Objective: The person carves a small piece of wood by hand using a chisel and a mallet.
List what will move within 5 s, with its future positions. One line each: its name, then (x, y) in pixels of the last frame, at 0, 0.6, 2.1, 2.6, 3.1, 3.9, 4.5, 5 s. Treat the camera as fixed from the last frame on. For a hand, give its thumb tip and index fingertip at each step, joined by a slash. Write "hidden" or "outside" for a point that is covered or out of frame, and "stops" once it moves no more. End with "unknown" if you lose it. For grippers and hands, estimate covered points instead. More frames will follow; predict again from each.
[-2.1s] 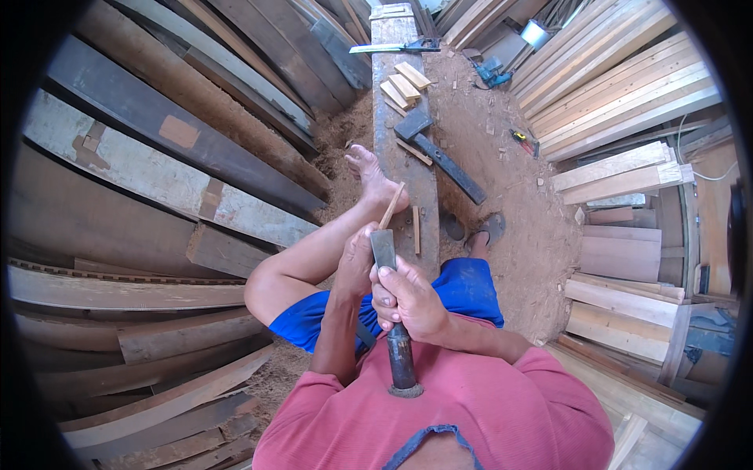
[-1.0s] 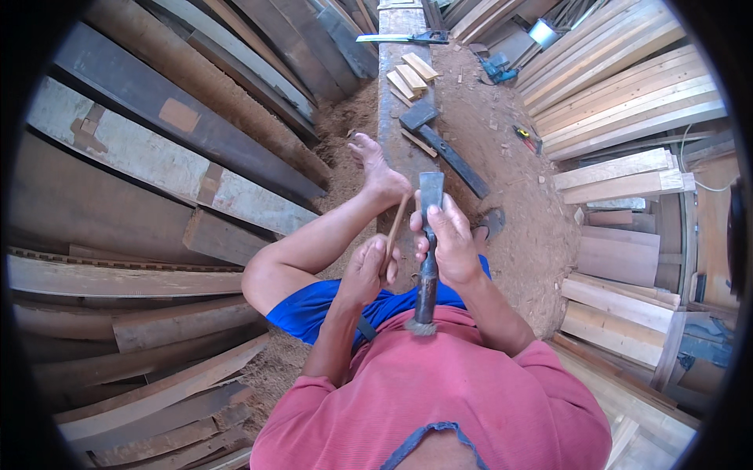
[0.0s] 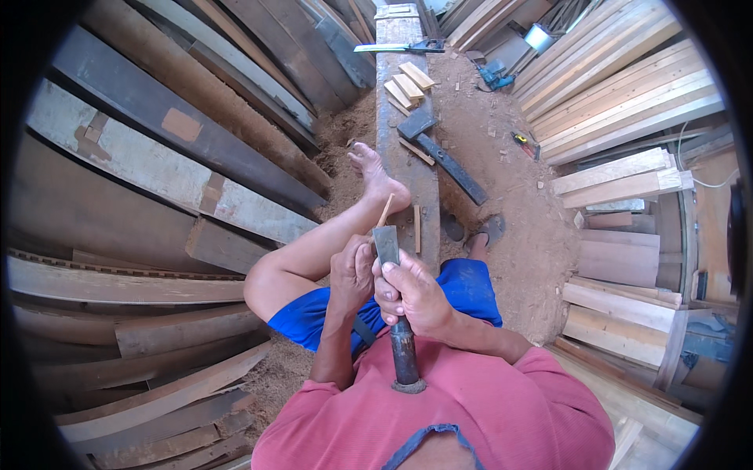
chisel with dark handle: (398, 313) (426, 272) (441, 263) (406, 313) (410, 312) (446, 250) (400, 315) (447, 269)
thin tapered wooden peg: (382, 221) (395, 265) (407, 251) (389, 244) (392, 240) (411, 248) (397, 206) (409, 249)
left hand: (368, 245)/(377, 248) (385, 272)/(395, 279) (397, 264)/(402, 272) (381, 256)/(386, 261) (388, 252)/(388, 254) (396, 264)/(412, 276) (372, 220)/(388, 237) (395, 267)/(400, 277)
right hand: (387, 267)/(380, 272) (413, 236)/(407, 235) (427, 229)/(423, 229) (399, 265)/(386, 268) (403, 261)/(394, 268) (420, 216)/(428, 227) (391, 259)/(378, 264) (436, 229)/(436, 227)

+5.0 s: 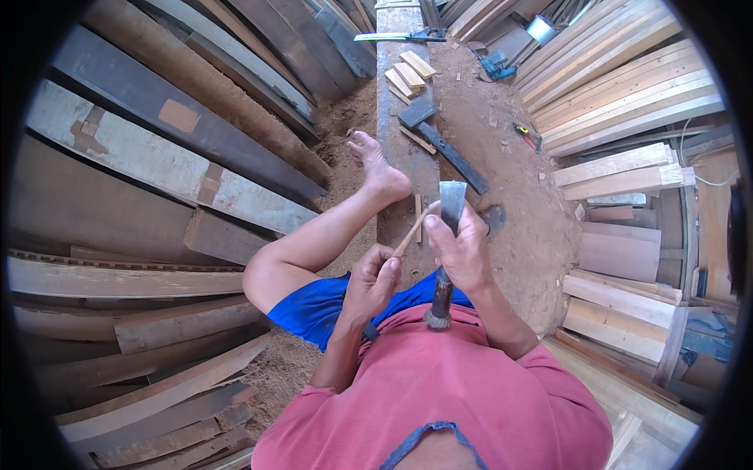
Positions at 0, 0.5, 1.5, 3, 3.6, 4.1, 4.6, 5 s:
chisel with dark handle: (446, 258) (436, 249) (432, 270) (422, 286) (435, 296) (420, 300) (432, 251) (407, 294)
thin tapered wooden peg: (407, 239) (402, 232) (394, 222) (387, 217) (383, 244) (393, 249) (399, 244) (391, 200)
left hand: (393, 257)/(398, 267) (387, 236)/(405, 257) (377, 237)/(390, 251) (376, 234)/(388, 251) (370, 266)/(379, 282) (374, 253)/(383, 274) (381, 254)/(405, 268) (376, 216)/(392, 230)
right hand: (434, 217)/(434, 215) (439, 201)/(430, 197) (428, 224)/(417, 217) (426, 234)/(416, 239) (446, 250)/(432, 258) (424, 250)/(413, 260) (414, 217)/(407, 219) (402, 238)/(390, 241)

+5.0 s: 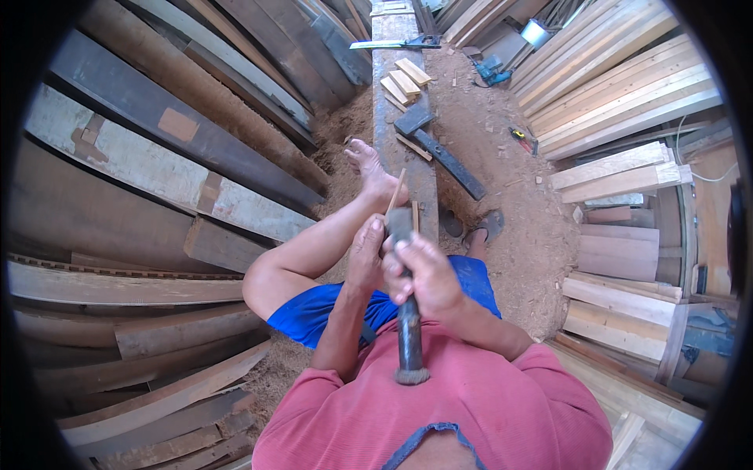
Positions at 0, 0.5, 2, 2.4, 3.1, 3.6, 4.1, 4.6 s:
chisel with dark handle: (407, 298) (414, 308) (440, 293) (408, 294) (463, 280) (435, 259) (416, 303) (436, 254)
thin tapered wooden peg: (392, 206) (390, 246) (387, 266) (382, 228) (377, 281) (400, 245) (393, 256) (401, 250)
left hand: (376, 222)/(392, 235) (375, 268)/(384, 276) (376, 278)/(386, 296) (369, 241)/(382, 248) (371, 289)/(374, 293) (385, 249)/(399, 264) (376, 268)/(385, 278) (394, 258)/(402, 268)
right hand: (402, 243)/(391, 246) (412, 256)/(402, 262) (450, 240)/(436, 248) (408, 237)/(394, 243) (473, 229)/(460, 231) (425, 218)/(418, 217) (420, 251)/(407, 256) (416, 222)/(415, 222)

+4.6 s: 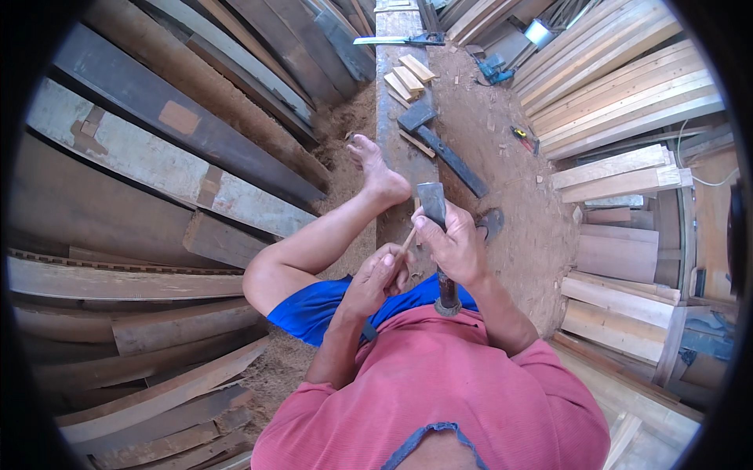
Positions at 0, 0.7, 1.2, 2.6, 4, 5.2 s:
chisel with dark handle: (440, 251) (419, 306) (434, 263) (433, 265) (418, 283) (434, 305)
thin tapered wooden peg: (405, 247) (397, 243) (396, 244) (398, 240) (383, 213) (408, 268)
left hand: (398, 255)/(405, 265) (391, 257)/(400, 259) (384, 253)/(397, 267) (390, 256)/(393, 258) (373, 222)/(388, 241) (387, 267)/(395, 290)
right hand: (422, 218)/(420, 218) (418, 252)/(403, 257) (412, 227)/(409, 227) (425, 220)/(418, 219) (419, 228)/(407, 227) (443, 264)/(429, 269)

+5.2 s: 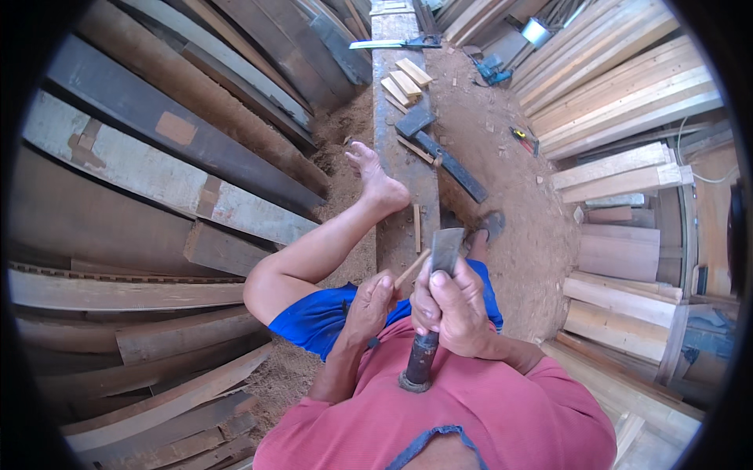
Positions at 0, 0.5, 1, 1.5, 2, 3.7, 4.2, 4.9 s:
chisel with dark handle: (432, 314) (401, 314) (431, 254) (416, 280) (410, 312) (433, 269) (411, 298) (424, 291)
thin tapered wooden peg: (407, 274) (399, 215) (396, 252) (388, 211) (395, 238) (400, 254) (395, 223) (381, 239)
left hand: (386, 273)/(395, 295) (370, 228)/(388, 249) (379, 246)/(402, 270) (372, 221)/(391, 238) (369, 248)/(388, 267) (383, 266)/(393, 277) (381, 233)/(396, 247) (372, 249)/(387, 266)
right hand: (440, 273)/(427, 278) (395, 266)/(386, 271) (408, 220)/(406, 221) (418, 224)/(408, 224) (405, 263)/(393, 270) (422, 226)/(417, 228) (413, 238)/(401, 244) (432, 237)/(422, 241)

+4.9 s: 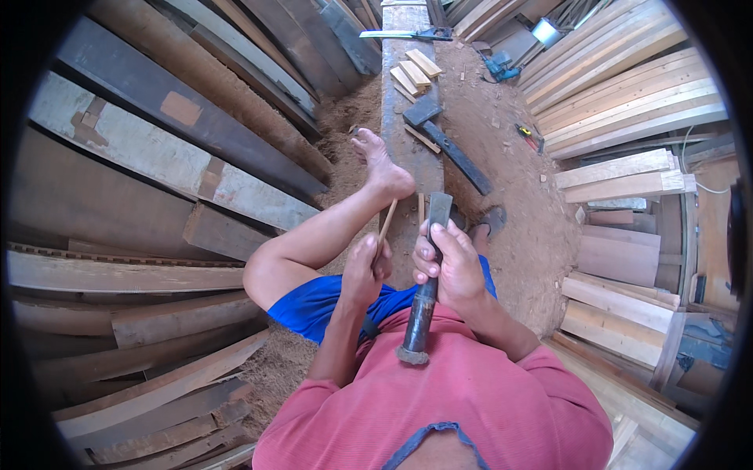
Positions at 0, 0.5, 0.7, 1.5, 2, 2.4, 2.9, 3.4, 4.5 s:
chisel with dark handle: (428, 282) (425, 299) (445, 269) (439, 248) (403, 308) (440, 257) (430, 252) (402, 305) (467, 289)
thin tapered wooden peg: (385, 229) (400, 250) (397, 244) (404, 221) (399, 203) (395, 241) (396, 217) (393, 206) (375, 268)
left hand: (376, 239)/(389, 257) (383, 249)/(392, 267) (385, 257)/(392, 270) (390, 229)/(408, 249) (375, 223)/(387, 246) (372, 249)/(390, 273) (383, 220)/(401, 234) (372, 224)/(387, 230) (362, 275)/(370, 281)
right hand: (437, 227)/(427, 232) (427, 247)/(416, 253) (441, 224)/(435, 225) (442, 198)/(433, 195) (395, 255)/(386, 261) (427, 215)/(419, 213) (442, 200)/(427, 196) (393, 251)/(381, 261) (486, 230)/(471, 234)

